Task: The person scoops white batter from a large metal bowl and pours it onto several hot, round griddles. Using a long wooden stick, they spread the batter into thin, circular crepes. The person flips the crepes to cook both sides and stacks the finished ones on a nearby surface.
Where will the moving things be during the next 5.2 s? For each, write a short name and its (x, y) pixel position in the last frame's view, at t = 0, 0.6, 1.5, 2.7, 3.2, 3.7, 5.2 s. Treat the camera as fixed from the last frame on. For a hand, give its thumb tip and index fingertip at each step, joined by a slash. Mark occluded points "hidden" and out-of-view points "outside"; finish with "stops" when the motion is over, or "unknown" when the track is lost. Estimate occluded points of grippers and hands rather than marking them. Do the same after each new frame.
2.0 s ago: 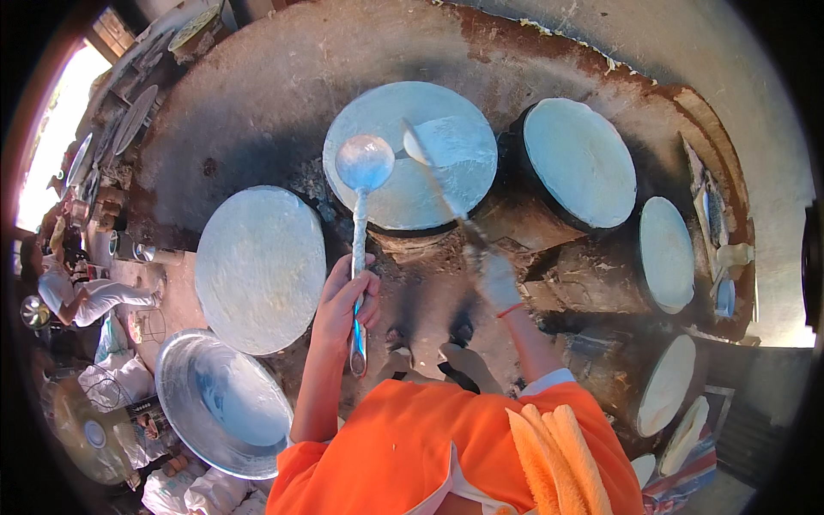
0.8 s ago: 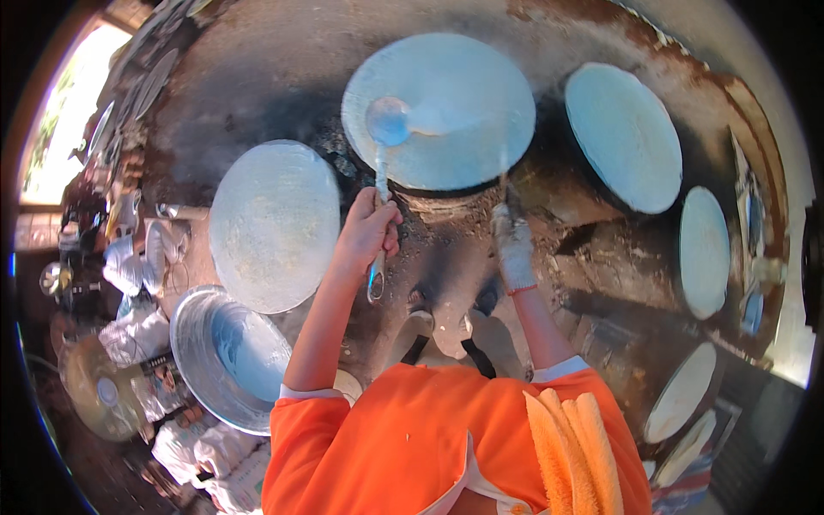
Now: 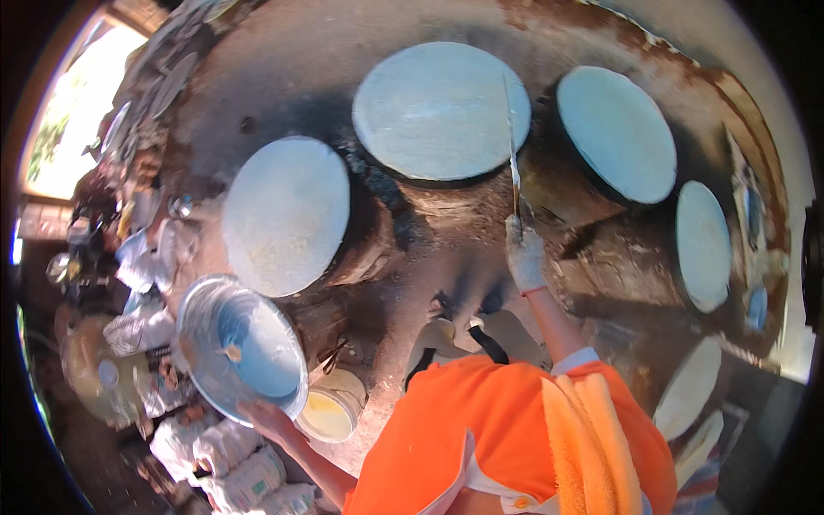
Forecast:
metal ladle: (236, 360) (453, 161) (523, 111) (684, 175) (691, 187) (689, 221) (691, 308)
long wooden spreading stick: (512, 161) (425, 181) (507, 148) (671, 181) (683, 199) (675, 228) (679, 303)
thin round crepe: (617, 134) (617, 134) (609, 140) (709, 255) (715, 251) (715, 376) hidden
thin round browned crepe: (688, 389) (688, 389) (688, 389) (688, 389) (688, 389) (688, 389) (695, 422)
left hand: (252, 399)/(237, 399) (459, 230)/(448, 204) (547, 179)/(527, 159) (671, 211)/(665, 191) (683, 228)/(674, 206) (674, 251)/(672, 237) (672, 336)/(671, 320)
right hand: (502, 229)/(504, 239) (502, 251)/(502, 204) (671, 114)/(673, 116) (703, 325)/(715, 316) (709, 287)/(710, 285) unknown

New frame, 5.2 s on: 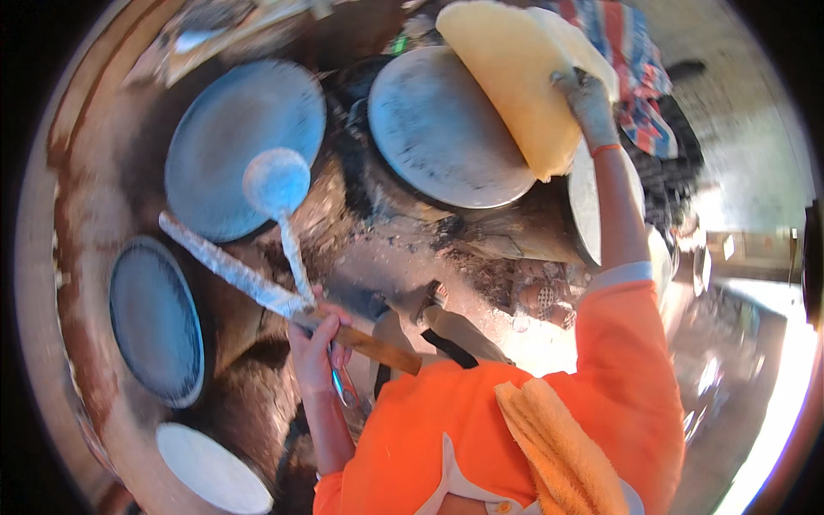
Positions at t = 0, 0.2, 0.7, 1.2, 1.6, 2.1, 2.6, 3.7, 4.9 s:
metal ladle: (290, 245) (361, 203) (529, 202) (438, 214) (285, 356) (333, 468) outside outside outside
long wooden spreading stick: (283, 304) (339, 251) (515, 250) (422, 277) (299, 396) (366, 490) outside outside outside
thin round browned crepe: (518, 84) (633, 118) (636, 278) (650, 279) stops
left hand: (333, 314)/(316, 286) (386, 275)/(370, 244) (529, 272)/(513, 240) (453, 292)/(434, 252) (330, 395)/(312, 372) (383, 480)/(366, 469) outside outside outside
right hand: (556, 78)/(559, 74) (708, 157)/(708, 150) (626, 321)/(627, 318) (571, 315)/(569, 307) (440, 212)/(439, 213) (410, 228)/(405, 215) outside outside outside

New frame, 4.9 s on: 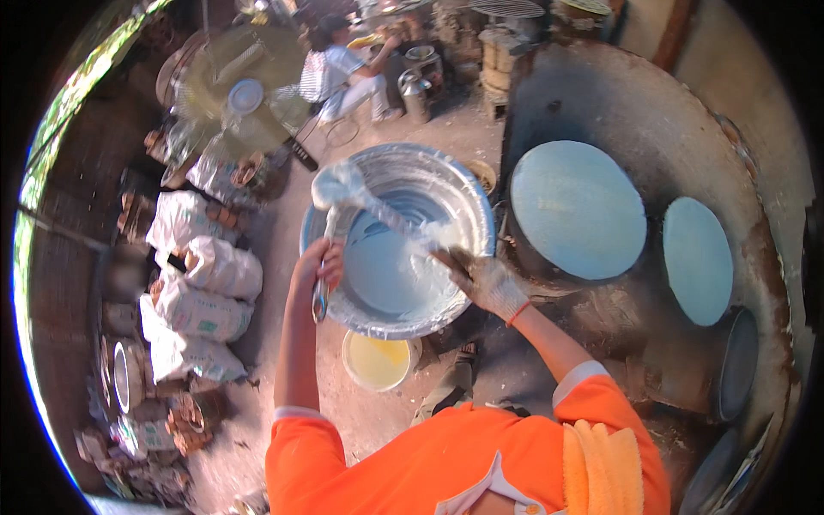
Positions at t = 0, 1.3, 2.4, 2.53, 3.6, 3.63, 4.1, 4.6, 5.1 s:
metal ladle: (331, 225) outside outside outside outside outside outside (660, 513) outside
long wooden spreading stick: (406, 229) outside outside outside outside outside outside outside outside
left hand: (326, 241)/(337, 245) outside outside outside outside outside (669, 507)/outside (657, 497)/(664, 506) outside
right hand: (456, 276)/(454, 253) outside outside outside outside outside outside outside outside

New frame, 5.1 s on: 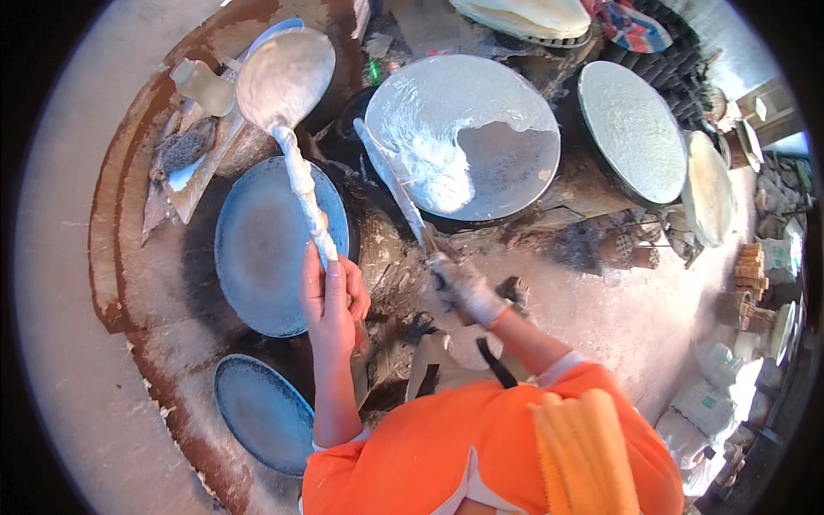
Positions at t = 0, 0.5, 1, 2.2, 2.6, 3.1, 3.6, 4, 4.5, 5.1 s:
metal ladle: (301, 180) (303, 326) (359, 287) (437, 180) (434, 183) (426, 153) (435, 213) (271, 236) (268, 240) (223, 239)
long wooden spreading stick: (406, 203) (437, 219) (446, 229) (532, 190) (504, 167) (514, 167) (458, 189) (380, 188) (324, 212) (314, 198)
left hand: (336, 268)/(329, 234) (358, 391)/(328, 348) (406, 359)/(380, 316) (444, 242)/(447, 213) (438, 234)/(440, 208) (428, 182)/(430, 177) (434, 236)/(448, 234) (272, 270)/(292, 258) (280, 283)/(268, 275) (242, 271)/(238, 270)
right hand: (459, 259)/(451, 267) (448, 269)/(442, 274) (473, 281)/(469, 292) (541, 237)/(545, 210) (519, 225)/(523, 200) (518, 244)/(511, 230) (480, 247)/(472, 247) (425, 249)/(424, 228) (368, 260)/(363, 244) (346, 249)/(349, 223)

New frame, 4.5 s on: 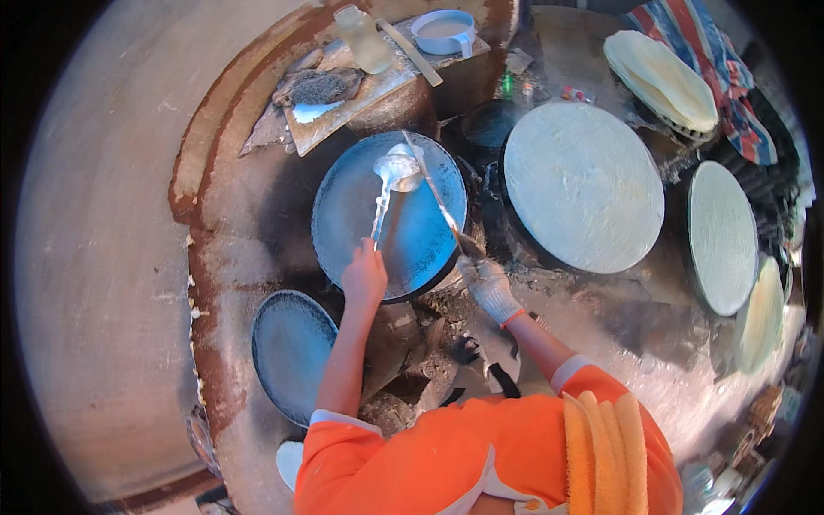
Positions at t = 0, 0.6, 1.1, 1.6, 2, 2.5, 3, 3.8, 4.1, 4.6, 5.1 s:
metal ladle: (381, 209) (336, 190) (290, 286) (289, 300) (301, 278) (326, 269) (388, 340) (269, 410) (282, 456) (306, 373) (315, 366)
long wooden spreading stick: (440, 203) (441, 188) (372, 203) (373, 218) (374, 224) (396, 217) (420, 219) (373, 277) (429, 287) (438, 244) (454, 230)
left hand: (378, 251)/(368, 240) (343, 226)/(338, 224) (296, 316)/(311, 304) (305, 327)/(318, 315) (313, 305)/(324, 296) (353, 302)/(343, 295) (421, 385)/(400, 374) (318, 446)/(301, 426) (331, 485)/(314, 469) (348, 410)/(337, 395) (360, 403)/(348, 386)
right hand: (465, 262)/(465, 245) (454, 246)/(464, 223) (417, 239)/(413, 220) (431, 240)/(442, 238) (432, 235)/(434, 231) (445, 238)/(440, 226) (467, 244)/(452, 243) (386, 320)/(392, 328) (441, 328)/(439, 331) (470, 296)/(478, 309) (500, 269)/(512, 281)

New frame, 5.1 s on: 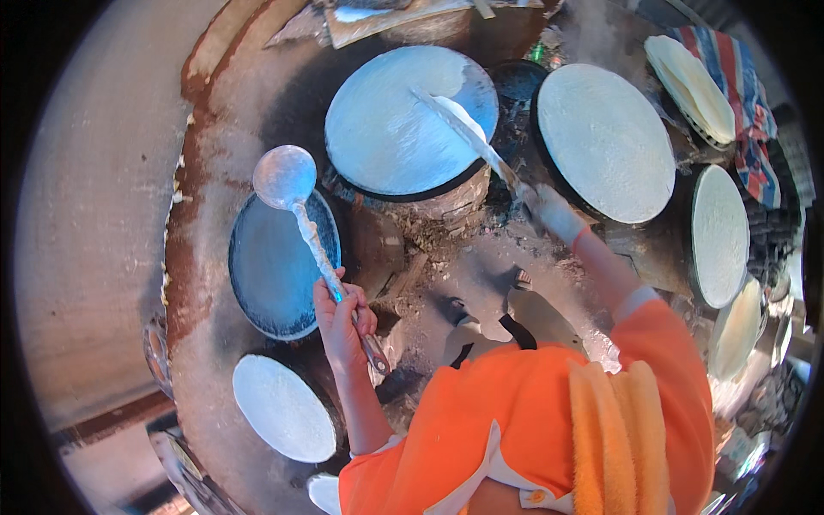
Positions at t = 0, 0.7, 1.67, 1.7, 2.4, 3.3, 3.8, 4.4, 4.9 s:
metal ladle: (310, 238) (393, 177) (384, 131) (386, 117) (387, 181) (302, 364) outside (484, 501) outside
long wooden spreading stick: (479, 145) (478, 88) (475, 94) (473, 92) (433, 149) (364, 185) (320, 403) (349, 469) (345, 486)
left hand: (353, 291)/(342, 269) (419, 234)/(411, 211) (379, 156)/(387, 151) (379, 141)/(387, 138) (396, 210)/(397, 213) (324, 379)/(328, 363) outside (499, 498)/(503, 500) outside
right hand: (516, 193)/(524, 209) (517, 140)/(515, 131) (498, 157)/(498, 150) (500, 150)/(502, 142) (460, 193)/(458, 181) (423, 204)/(425, 208) (372, 394)/(369, 389) (396, 462)/(383, 470) (401, 468)/(388, 477)

